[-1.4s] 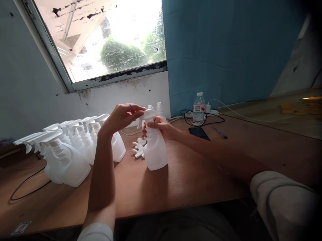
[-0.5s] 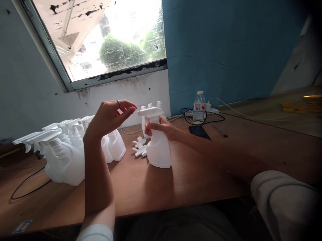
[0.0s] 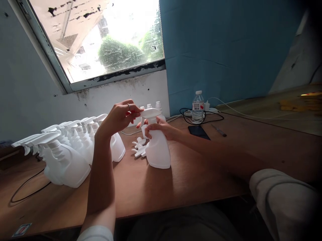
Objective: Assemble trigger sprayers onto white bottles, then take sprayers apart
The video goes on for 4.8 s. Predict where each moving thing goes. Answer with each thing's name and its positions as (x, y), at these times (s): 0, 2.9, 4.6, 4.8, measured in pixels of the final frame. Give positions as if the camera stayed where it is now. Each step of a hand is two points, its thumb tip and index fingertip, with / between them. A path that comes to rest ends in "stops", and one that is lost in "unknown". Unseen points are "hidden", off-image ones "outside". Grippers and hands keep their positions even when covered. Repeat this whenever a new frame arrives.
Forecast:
white spray bottle with trigger: (157, 145) hidden (82, 160) (82, 160)
white trigger sprayer head: hidden (150, 151) (154, 152) (159, 157)
left hand: (142, 114)/(144, 114) (30, 73)/(54, 106) (157, 156)/(163, 155) (163, 157)/(165, 153)
right hand: (147, 128)/(146, 125) (145, 141)/(138, 140) (172, 138)/(169, 139) (172, 139)/(172, 141)

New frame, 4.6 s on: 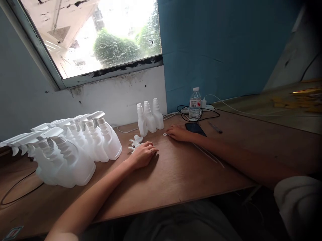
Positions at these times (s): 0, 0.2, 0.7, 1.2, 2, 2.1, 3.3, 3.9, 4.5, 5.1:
white trigger sprayer head: (151, 150) (155, 155) (155, 156) (153, 157) (152, 157) (152, 158) (154, 157) (158, 156) stops
small white ring gasket: (165, 135) (165, 134) (161, 139) (153, 150) hidden hidden hidden hidden hidden hidden
thin white dip tube: hidden hidden hidden hidden hidden hidden hidden hidden (173, 115) (165, 121)
left hand: (154, 154)/(159, 153) (159, 155)/(162, 150) (156, 145)/(158, 148) (153, 148)/(156, 148) (156, 153)/(157, 148) (156, 154)/(157, 148) (156, 153)/(157, 150) (165, 157)/(164, 155) stops
right hand: (169, 135)/(166, 136) (168, 136)/(169, 138) (162, 139)/(161, 140) (159, 153)/(155, 155) (157, 156)/(155, 156) (157, 156)/(154, 155) (179, 135)/(187, 137) (193, 146)/(200, 142) (169, 120)/(170, 123) (163, 133)/(162, 135)

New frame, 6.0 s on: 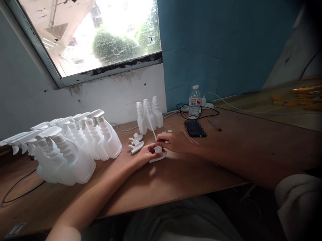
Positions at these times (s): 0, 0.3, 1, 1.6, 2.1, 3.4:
white plastic bottle: (142, 120) (142, 120) (142, 119) (137, 112) (155, 123) (154, 139)
white trigger sprayer head: (158, 155) (158, 154) (193, 60) (197, 54) (163, 88) (148, 106)
thin white dip tube: (151, 125) (145, 124) (160, 86) (162, 86) hidden hidden
right hand: (157, 142)/(159, 144) (166, 144)/(154, 150) (185, 73)/(185, 68) (189, 67)/(186, 65) (162, 95)/(162, 94) (149, 114)/(147, 114)

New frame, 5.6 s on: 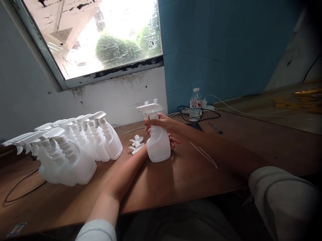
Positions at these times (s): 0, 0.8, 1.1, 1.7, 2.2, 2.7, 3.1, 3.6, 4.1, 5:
white plastic bottle: (158, 142) (111, 156) (101, 165) (93, 164) stops
white trigger sprayer head: (151, 110) (85, 128) (78, 132) (73, 132) stops
white trigger sprayer head: (137, 149) (137, 149) (137, 149) (137, 149) (137, 149) (141, 147) (150, 148) (154, 149) (156, 151) (156, 152)
small white ring gasket: (164, 135) (164, 135) (164, 135) (164, 135) (164, 135) (162, 138) (158, 147) (155, 144) hidden hidden
right hand: (147, 124)/(147, 124) (79, 143)/(98, 133) (74, 149)/(96, 139) (71, 154)/(87, 144) (136, 121)/(136, 120) (165, 140)/(163, 139) (159, 148)/(160, 148) (157, 142)/(155, 144) (158, 148)/(155, 148) (159, 147)/(157, 151)

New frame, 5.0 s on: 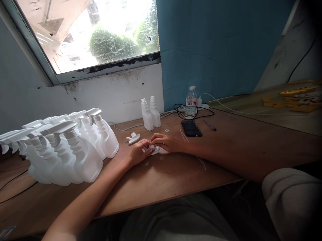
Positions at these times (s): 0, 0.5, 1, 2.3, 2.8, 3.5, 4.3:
thin white dip tube: (194, 149) (194, 149) (185, 152) (177, 136) (166, 128) (167, 119) (152, 121)
right hand: (156, 144)/(153, 148) (162, 135)/(165, 134) (173, 140)/(173, 140) (170, 121)/(170, 123) (164, 125)/(166, 126) (152, 140)/(156, 143) (150, 142)/(156, 146)

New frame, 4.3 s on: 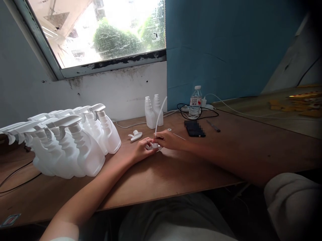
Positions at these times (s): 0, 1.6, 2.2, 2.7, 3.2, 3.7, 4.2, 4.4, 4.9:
white plastic bottle: (150, 114) (150, 121) (154, 127) (155, 128) (156, 128) (156, 127) (155, 128) stops
white trigger sprayer head: (154, 146) (216, 59) (235, 30) (272, 13) (164, 80) (152, 97) (152, 97) stops
thin white dip tube: (158, 117) (172, 91) (178, 79) (188, 72) (162, 101) hidden hidden hidden hidden
left hand: (158, 149)/(156, 146) (153, 135)/(148, 129) (150, 142)/(149, 135) (151, 143)/(150, 135) (151, 143)/(150, 136) (138, 115)/(137, 105) (151, 96)/(149, 96) stops
right hand: (153, 140)/(159, 143) (202, 73)/(206, 68) (218, 43)/(213, 44) (265, 25)/(240, 27) (162, 90)/(161, 89) (154, 105)/(151, 106) (155, 104)/(149, 106) (150, 107)/(150, 101) (149, 106)/(149, 103)

